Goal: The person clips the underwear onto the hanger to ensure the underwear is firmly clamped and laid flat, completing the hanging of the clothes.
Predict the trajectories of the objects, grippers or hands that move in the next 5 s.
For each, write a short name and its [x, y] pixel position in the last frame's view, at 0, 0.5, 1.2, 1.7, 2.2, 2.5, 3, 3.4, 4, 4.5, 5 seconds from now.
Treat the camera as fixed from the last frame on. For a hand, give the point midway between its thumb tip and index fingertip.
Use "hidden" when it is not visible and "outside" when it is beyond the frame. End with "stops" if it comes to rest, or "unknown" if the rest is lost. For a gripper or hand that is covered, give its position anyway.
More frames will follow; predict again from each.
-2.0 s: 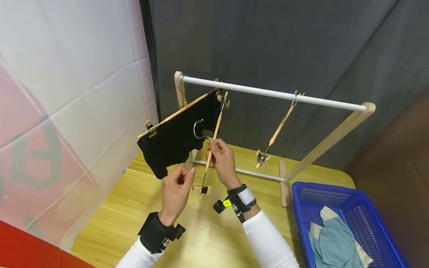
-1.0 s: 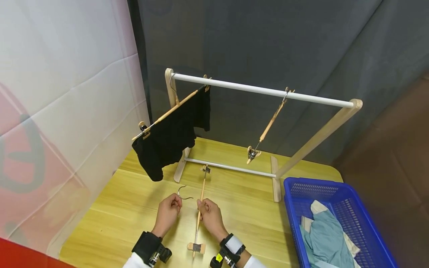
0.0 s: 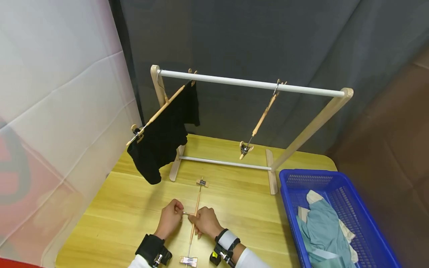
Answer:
teal boxer underwear: [324, 233] [324, 233] [324, 233] [321, 230] [322, 228] [321, 221] [312, 225] [301, 228] [275, 203] [303, 225] [232, 215]
left hand: [186, 210] [195, 206] [214, 203] [217, 202] [226, 204] [244, 214] [306, 209] [292, 216] [236, 164] [251, 158] [221, 177]
right hand: [196, 222] [209, 221] [300, 231] [331, 259] [346, 255] [345, 238] [314, 220] [309, 211] [339, 207] [343, 242] unknown

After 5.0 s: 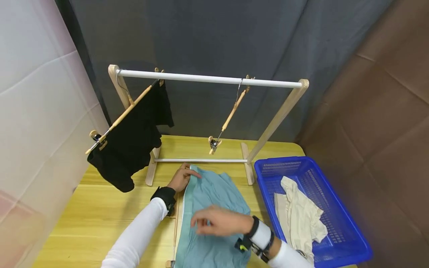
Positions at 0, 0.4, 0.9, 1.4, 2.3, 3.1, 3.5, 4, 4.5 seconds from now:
teal boxer underwear: [213, 212] [209, 222] [208, 221] stops
left hand: [200, 176] [196, 175] [184, 168] [181, 180] [175, 181] stops

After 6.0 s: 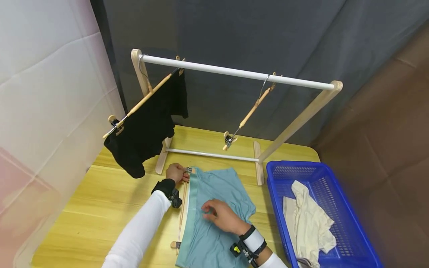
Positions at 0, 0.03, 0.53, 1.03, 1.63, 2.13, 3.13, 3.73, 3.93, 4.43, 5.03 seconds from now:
wooden clip hanger: [183, 204] [183, 204] [183, 199] [183, 199] [182, 199] [183, 197] stops

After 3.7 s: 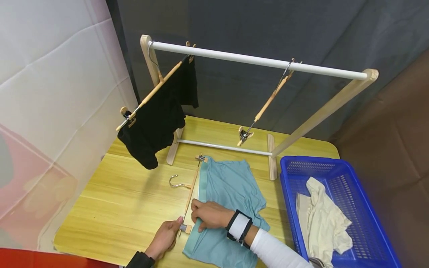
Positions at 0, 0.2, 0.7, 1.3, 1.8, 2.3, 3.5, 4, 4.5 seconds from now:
wooden clip hanger: [192, 188] [192, 187] [192, 188] [193, 187] [194, 189] [196, 188] [201, 135] [199, 118] hidden
teal boxer underwear: [228, 204] [228, 203] [227, 202] [226, 203] [226, 204] [227, 204] [191, 169] [188, 162] hidden
left hand: [188, 226] [188, 225] [189, 224] [188, 225] [189, 226] [190, 226] [175, 185] [170, 169] unknown
right hand: [201, 229] [200, 229] [196, 225] [191, 223] [195, 200] [196, 198] [197, 148] [197, 129] unknown

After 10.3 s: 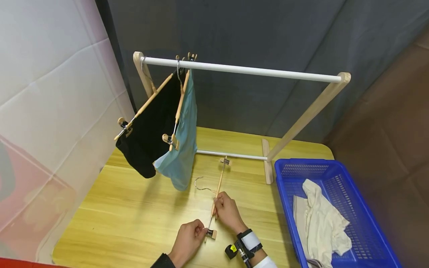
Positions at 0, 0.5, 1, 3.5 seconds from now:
wooden clip hanger: [218, 193] [214, 197] [209, 199] [209, 198]
left hand: [211, 231] [209, 233] [208, 236] [249, 233]

